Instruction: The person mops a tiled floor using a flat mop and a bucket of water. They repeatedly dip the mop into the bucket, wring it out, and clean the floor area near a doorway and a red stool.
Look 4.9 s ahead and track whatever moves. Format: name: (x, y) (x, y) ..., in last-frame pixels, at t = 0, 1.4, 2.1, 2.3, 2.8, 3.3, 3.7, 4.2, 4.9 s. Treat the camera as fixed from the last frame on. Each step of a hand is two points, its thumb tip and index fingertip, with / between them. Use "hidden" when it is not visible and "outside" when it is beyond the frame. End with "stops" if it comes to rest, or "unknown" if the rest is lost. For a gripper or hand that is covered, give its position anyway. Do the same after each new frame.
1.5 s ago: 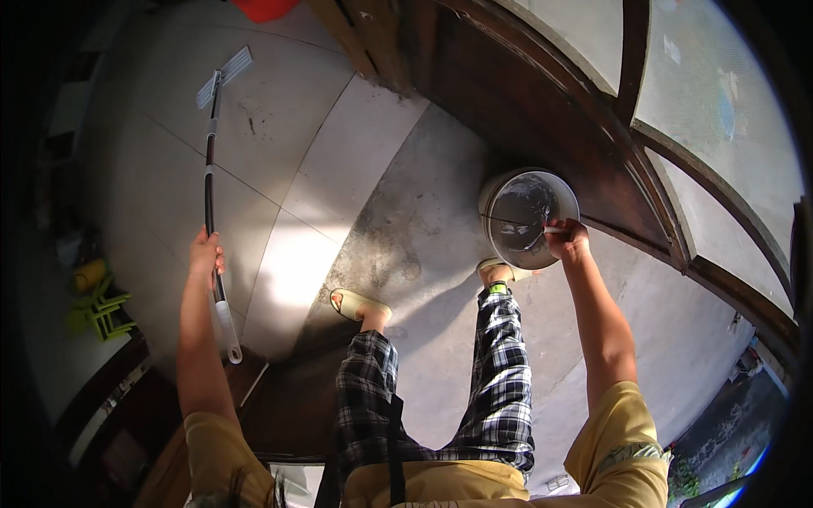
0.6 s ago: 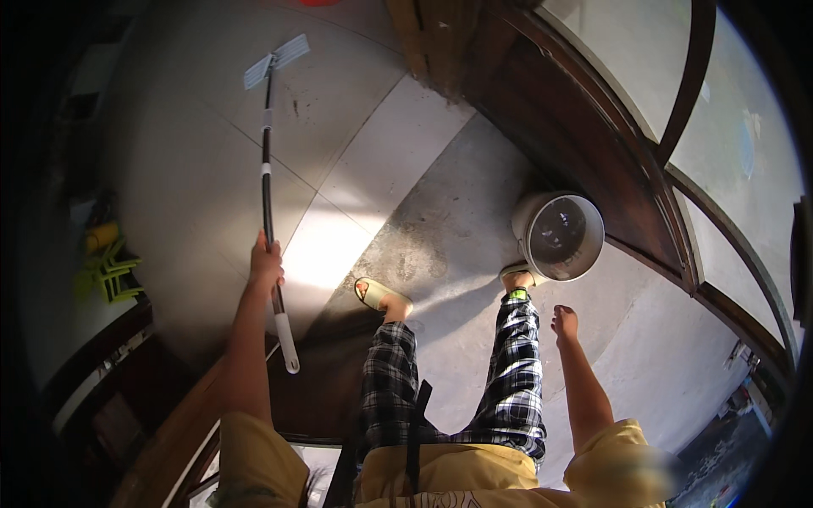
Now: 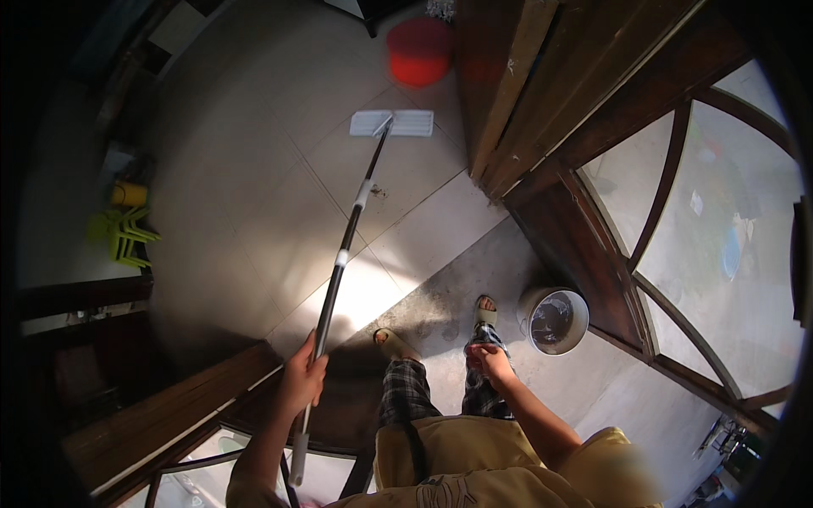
flat mop with metal pole: (346, 251) (411, 140) (416, 235) (420, 290) (352, 171) (388, 318) (415, 312) (394, 343) (446, 332)
left hand: (326, 363)/(317, 333) (406, 169)/(406, 175) (408, 314)/(391, 289) (412, 396)/(394, 364) (353, 211)/(347, 202) (389, 418)/(375, 396) (383, 436)/(375, 397) (345, 447)/(346, 416) (430, 410)/(419, 380)
right hand: (475, 349)/(468, 349) (555, 310)/(541, 311) (570, 320)/(559, 319) (539, 313)/(532, 313) (554, 351)/(547, 350) (523, 322)/(516, 322) (528, 325)/(522, 325) (527, 336)/(520, 336) (504, 329)/(496, 331)

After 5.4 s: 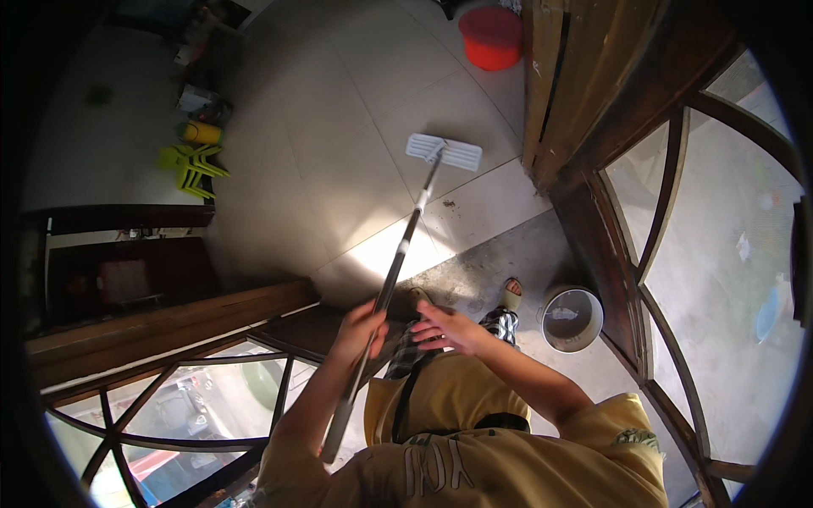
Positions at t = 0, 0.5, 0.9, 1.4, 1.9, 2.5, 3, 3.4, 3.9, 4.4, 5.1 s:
flat mop with metal pole: (401, 251) (494, 251) (529, 260) (466, 235) (556, 315) (516, 265) (558, 299) (539, 284) (576, 324) (567, 353) (475, 337)
wooden door with glass panes: (191, 406) (191, 406) (191, 406) (191, 406) (191, 406) (191, 406) (191, 406) (191, 406) (191, 406) (191, 406) (238, 380)
left hand: (383, 312)/(386, 315) (542, 289)/(543, 304) (586, 288)/(591, 294) (507, 246)/(517, 266) (623, 336)/(628, 357) (524, 298)/(531, 306) (572, 293)/(581, 305) (549, 278)/(552, 295) (596, 329)/(590, 339) (585, 354)/(584, 364) (379, 338)/(374, 330)
right hand: (423, 304)/(417, 314) (569, 344)/(564, 331) (647, 372)/(640, 346) (557, 315)/(554, 301) (682, 429)/(680, 404) (614, 378)/(615, 362) (675, 467)/(676, 443) (595, 427)/(599, 411) (643, 504)/(644, 487) (649, 505)/(647, 491) (501, 505)/(510, 487)

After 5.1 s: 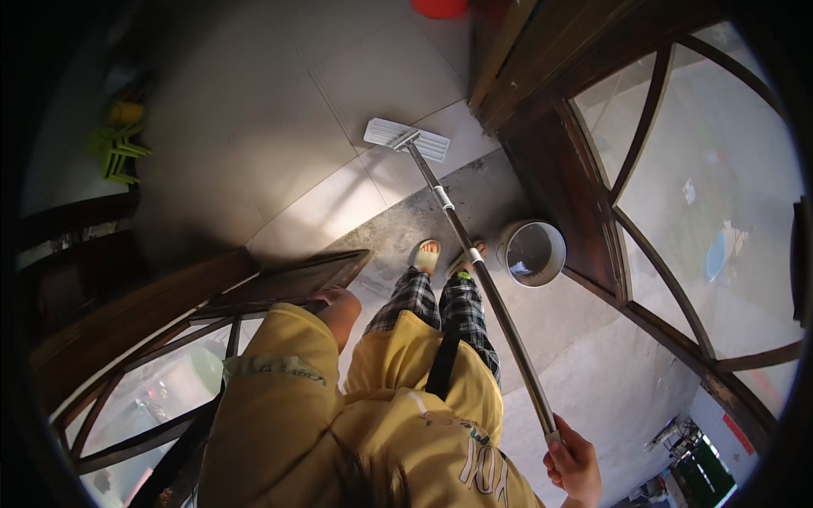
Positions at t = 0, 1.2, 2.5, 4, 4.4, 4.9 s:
flat mop with metal pole: (475, 257) (551, 417) (497, 364) (447, 258) (492, 287) (484, 318)
wooden door with glass panes: (191, 375) (430, 406) stops
left hand: (337, 292)/(328, 285) (549, 418)/(552, 417) unknown
right hand: (557, 440)/(552, 419) outside (542, 307)/(537, 298) (457, 247)/(448, 238) (493, 247)/(486, 239) (495, 262)/(489, 266)

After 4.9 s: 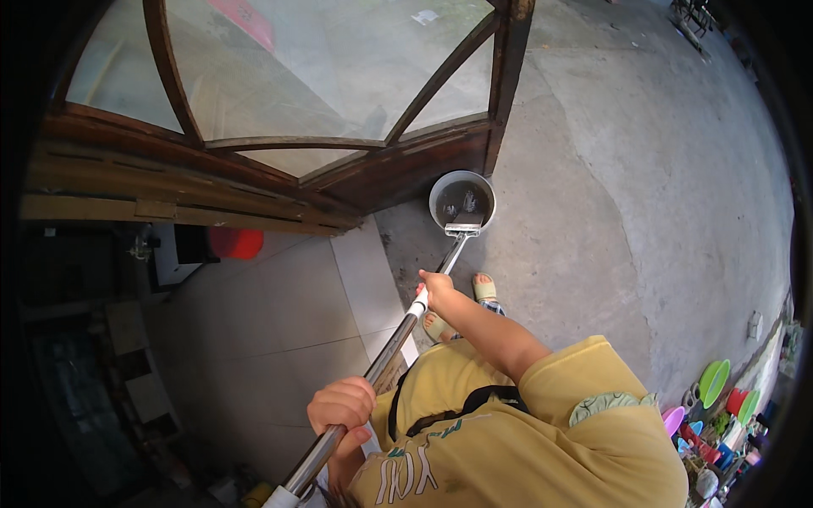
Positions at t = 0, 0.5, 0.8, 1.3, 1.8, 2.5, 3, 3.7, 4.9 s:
flat mop with metal pole: (409, 320) (408, 320) (412, 315) (399, 304) (403, 296) (395, 303) (383, 277) (417, 280) (416, 287)
left hand: (372, 430)/(354, 430) (365, 437)/(353, 440) (389, 444)/(366, 441) (320, 442)/(327, 438) (331, 433)/(333, 432) (324, 417)/(322, 428) (243, 361)/(274, 376) (345, 412)/(348, 416) (341, 396)/(337, 419)
right hand: (419, 270)/(421, 276) (416, 272)/(421, 278) (422, 268)/(423, 272) (417, 264)/(417, 267) (418, 254)/(420, 257) (417, 262)/(413, 261) (403, 245)/(400, 250) (437, 231)/(433, 237) (452, 231)/(447, 235)

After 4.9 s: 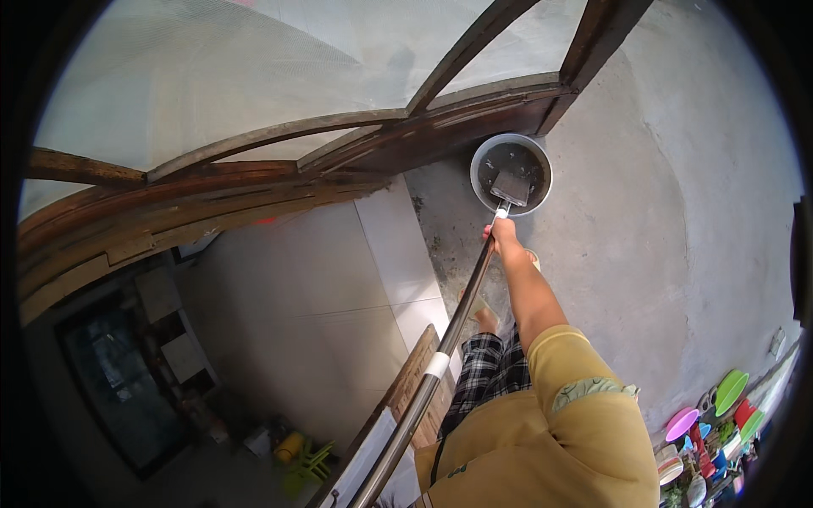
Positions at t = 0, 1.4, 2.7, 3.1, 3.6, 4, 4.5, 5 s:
flat mop with metal pole: (447, 343) (431, 351) (436, 344) (445, 323) (435, 324) (445, 329) (445, 328) (442, 336)
right hand: (497, 218)/(491, 222) (464, 271)/(454, 276) (461, 283)/(450, 289) (481, 244)/(465, 252) (482, 228)/(474, 234) (449, 284)/(443, 293) (490, 214)/(487, 221) (449, 282)/(443, 289)

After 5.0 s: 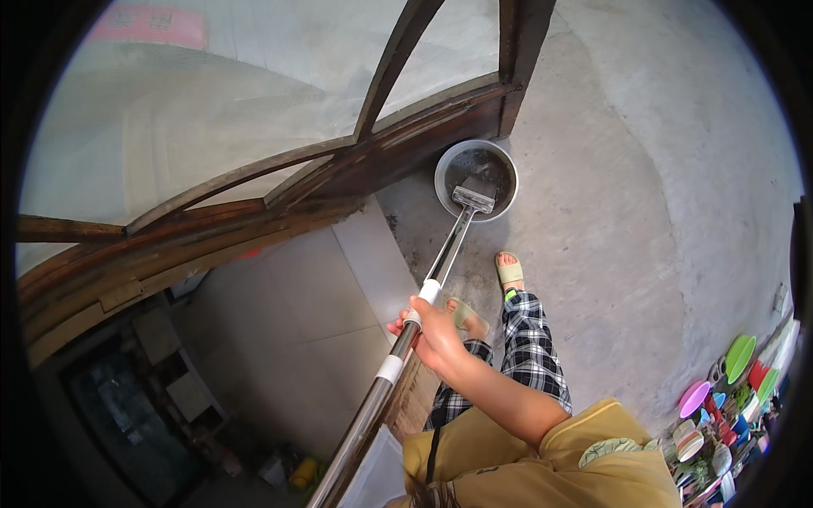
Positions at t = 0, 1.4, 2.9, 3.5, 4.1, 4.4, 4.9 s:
flat mop with metal pole: (399, 353) (399, 345) (404, 343) (402, 344) (405, 344) (402, 336) (404, 335)
right hand: (413, 297)/(409, 305) (424, 272)/(418, 283) (445, 236)/(441, 244) (420, 290)/(413, 305) (452, 228)/(447, 236) (413, 291)/(407, 303) (456, 217)/(453, 223)

